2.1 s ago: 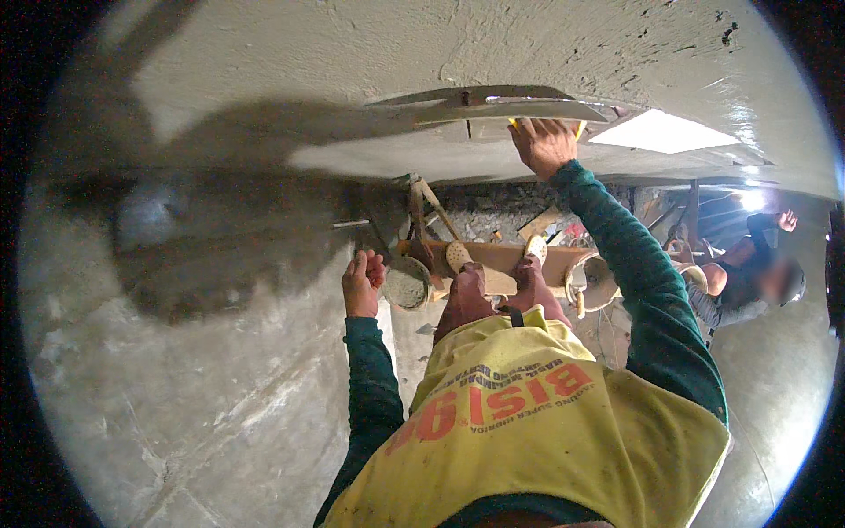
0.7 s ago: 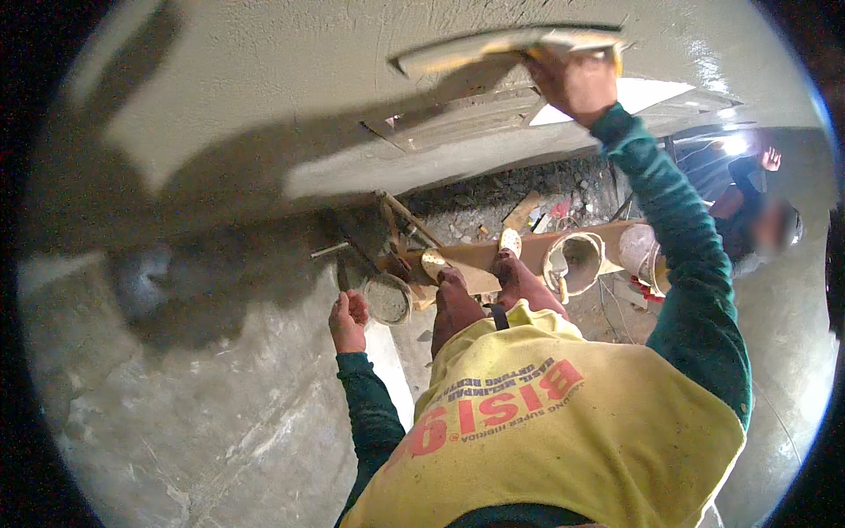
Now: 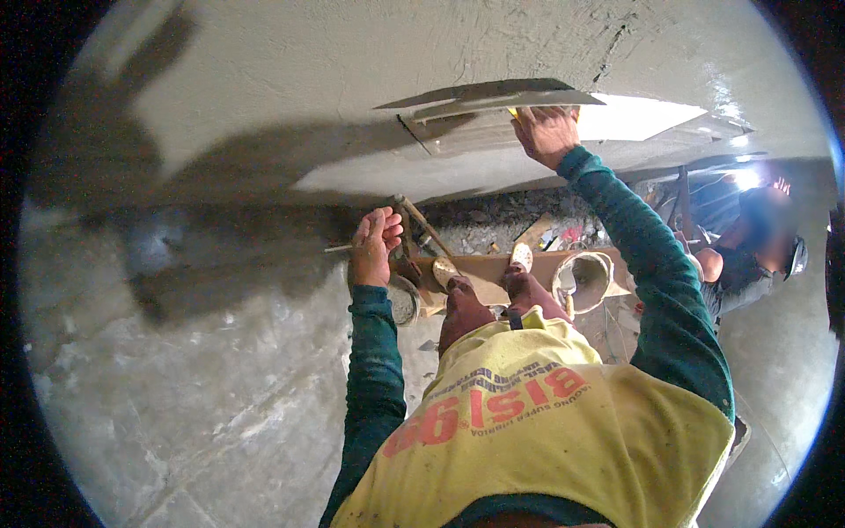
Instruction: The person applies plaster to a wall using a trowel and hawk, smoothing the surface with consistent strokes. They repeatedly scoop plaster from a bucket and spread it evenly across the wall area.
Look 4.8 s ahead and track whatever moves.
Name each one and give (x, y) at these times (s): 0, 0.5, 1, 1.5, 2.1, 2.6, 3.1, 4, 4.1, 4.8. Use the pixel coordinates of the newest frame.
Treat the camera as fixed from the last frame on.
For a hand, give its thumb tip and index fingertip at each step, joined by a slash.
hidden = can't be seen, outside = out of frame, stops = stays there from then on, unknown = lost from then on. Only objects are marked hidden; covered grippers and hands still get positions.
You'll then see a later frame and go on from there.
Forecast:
rectangular plastering trowel with yellow handle: (512, 103) (765, 55) (542, 115) (562, 36) (513, 96) hidden (604, 67) hidden hidden hidden
left hand: (376, 215)/(386, 214) (380, 231)/(391, 231) (383, 242)/(394, 243) (382, 238)/(393, 239) (384, 235)/(395, 236) (378, 214)/(389, 214) (373, 216)/(385, 215) (313, 208)/(328, 205) (306, 210)/(321, 206) (216, 195)/(231, 188)
right hand: (516, 122)/(522, 110) (707, 35)/(713, 28) (543, 130)/(547, 119) (578, 62)/(579, 39) (515, 117)/(522, 104) unknown

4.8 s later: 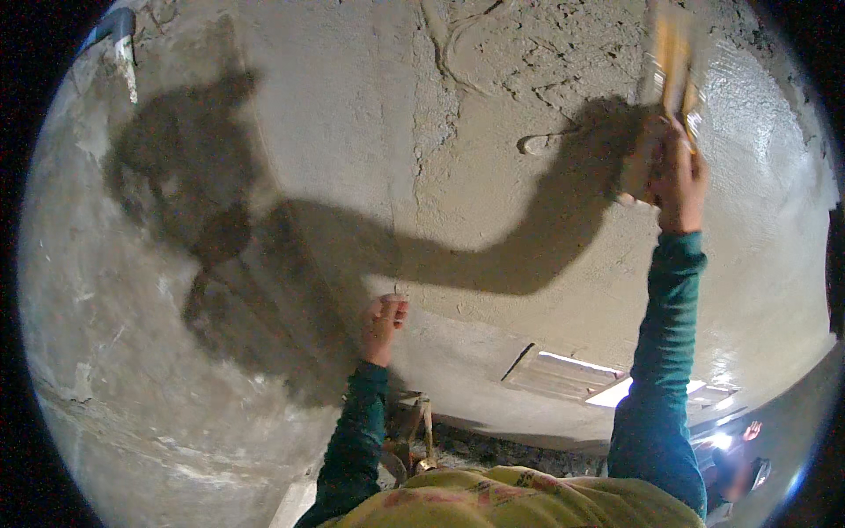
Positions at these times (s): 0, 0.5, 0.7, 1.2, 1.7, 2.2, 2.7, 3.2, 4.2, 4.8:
rectangular plastering trowel with yellow handle: (668, 99) (599, 164) (533, 173) (626, 38) (758, 159) (788, 281) (524, 128) (729, 251) (452, 13) (681, 116)
left hand: (397, 297)/(404, 302) (373, 210)/(363, 193) (381, 210)/(367, 188) (383, 188)/(362, 169) (391, 175)/(369, 157) (389, 173)/(372, 158) (388, 186)/(379, 154) (391, 180)/(374, 152) (357, 188)/(350, 157) (362, 195)/(345, 162)
right hand: (674, 134)/(662, 126) (623, 222)/(629, 201) (539, 221)/(554, 196) (592, 53)/(618, 73) (758, 171)/(747, 172) (785, 274)/(778, 263) (503, 173)/(517, 166) (717, 272)/(715, 260) (436, 36)/(448, 51) (655, 174)/(650, 163)

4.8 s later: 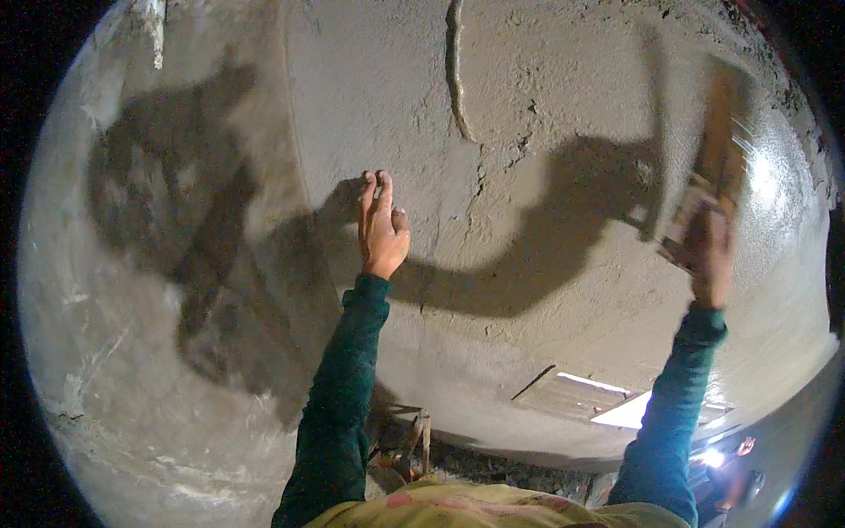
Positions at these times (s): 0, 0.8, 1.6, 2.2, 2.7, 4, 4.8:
rectangular plastering trowel with yellow handle: (713, 161) (629, 55) (795, 247) (787, 299) (780, 247) (716, 299) (673, 223)
left hand: (393, 210)/(378, 174) (389, 211)/(375, 175) (374, 188)/(352, 169) (385, 202)/(370, 174) (393, 202)/(371, 173) (454, 244)/(438, 216) (423, 260)/(417, 238)
right hand: (687, 212)/(682, 201) (616, 68)/(614, 92) (798, 258)/(789, 266) (795, 305)/(785, 313) (788, 258)/(782, 253) (731, 309)/(741, 288) (695, 220)/(702, 215)

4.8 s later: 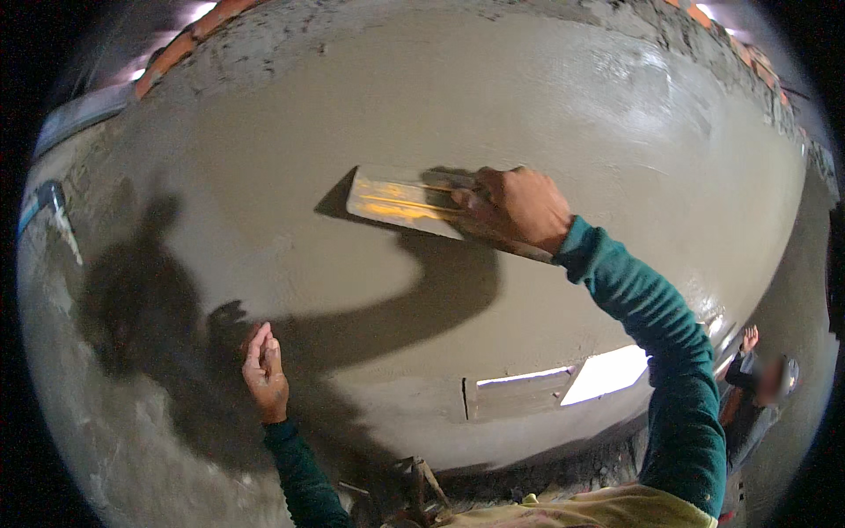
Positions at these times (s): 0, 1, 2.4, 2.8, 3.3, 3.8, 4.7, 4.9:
rectangular plastering trowel with yellow handle: (449, 211) (442, 75) (357, 252) (279, 100) (402, 340) (453, 369) (499, 264) (416, 316)
left hand: (270, 340)/(266, 326) (251, 337)/(257, 326) (255, 340)/(259, 332) (262, 335)/(266, 326) (249, 358)/(255, 349) (270, 371)/(276, 364) (280, 393)/(284, 385) (282, 398)/(288, 393)
right hand: (469, 194)/(489, 180) (484, 95)/(490, 77) (364, 244)/(371, 213) (271, 94)/(294, 74) (402, 353)/(403, 332) (460, 387)/(465, 373) (495, 301)/(496, 298) (413, 355)/(412, 358)

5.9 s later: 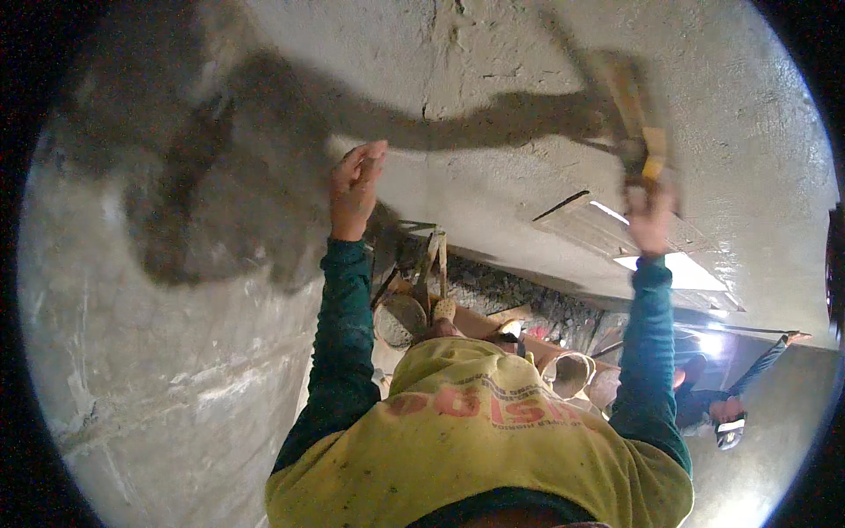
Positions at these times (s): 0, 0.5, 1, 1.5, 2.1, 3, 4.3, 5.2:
rectangular plastering trowel with yellow handle: (639, 132) (489, 142) outside outside (778, 134) hidden (586, 385) (539, 319)
left hand: (374, 153)/(380, 146) (337, 190)/(346, 183) (353, 177)/(360, 168) (359, 162)/(365, 154) (350, 171)/(357, 165) (433, 205)/(434, 201) (486, 333)/(466, 337) (545, 336)/(536, 345)
right hand: (641, 186)/(640, 174) (482, 169)/(492, 153) (589, 45)/(599, 40) (679, 36)/(660, 20) (749, 140)/(734, 126) (817, 194)/(805, 183) (577, 385)/(571, 390) (543, 343)/(545, 337)

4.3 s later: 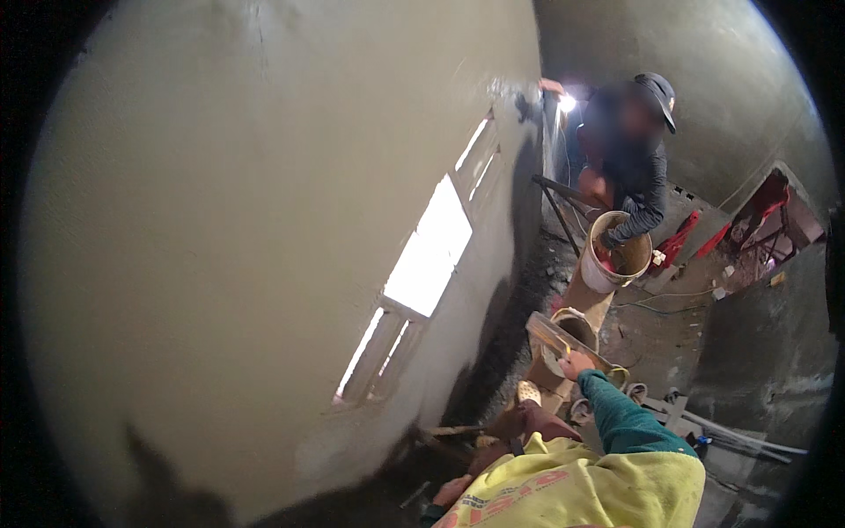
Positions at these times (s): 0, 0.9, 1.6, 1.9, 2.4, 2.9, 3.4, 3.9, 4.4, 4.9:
rectangular plastering trowel with yellow handle: (568, 346) (455, 432) (454, 475) (463, 487) (455, 461) (447, 484) (451, 444) (508, 348) (542, 321) (552, 313)
small pointed trowel with wooden handle: hidden hidden hidden (577, 360) (577, 360) (577, 360) (577, 360) (579, 353) (572, 340) (591, 351)
left hand: (462, 472)/(469, 480) (464, 439)/(485, 433) (457, 477)/(466, 463) (458, 490)/(466, 477) (466, 461)/(472, 450) (455, 488)/(460, 479) (447, 445)/(456, 445) (507, 353)/(518, 357) (543, 331)/(548, 331) (551, 321)/(559, 318)
right hand: (562, 364)/(571, 363) (475, 438)/(473, 430) (479, 479)/(470, 475) (485, 489)/(477, 487) (475, 463)/(466, 458) (466, 488)/(448, 485) (590, 379)/(591, 373) (589, 366)/(592, 361) (579, 344)/(581, 343) (607, 365)/(604, 356)

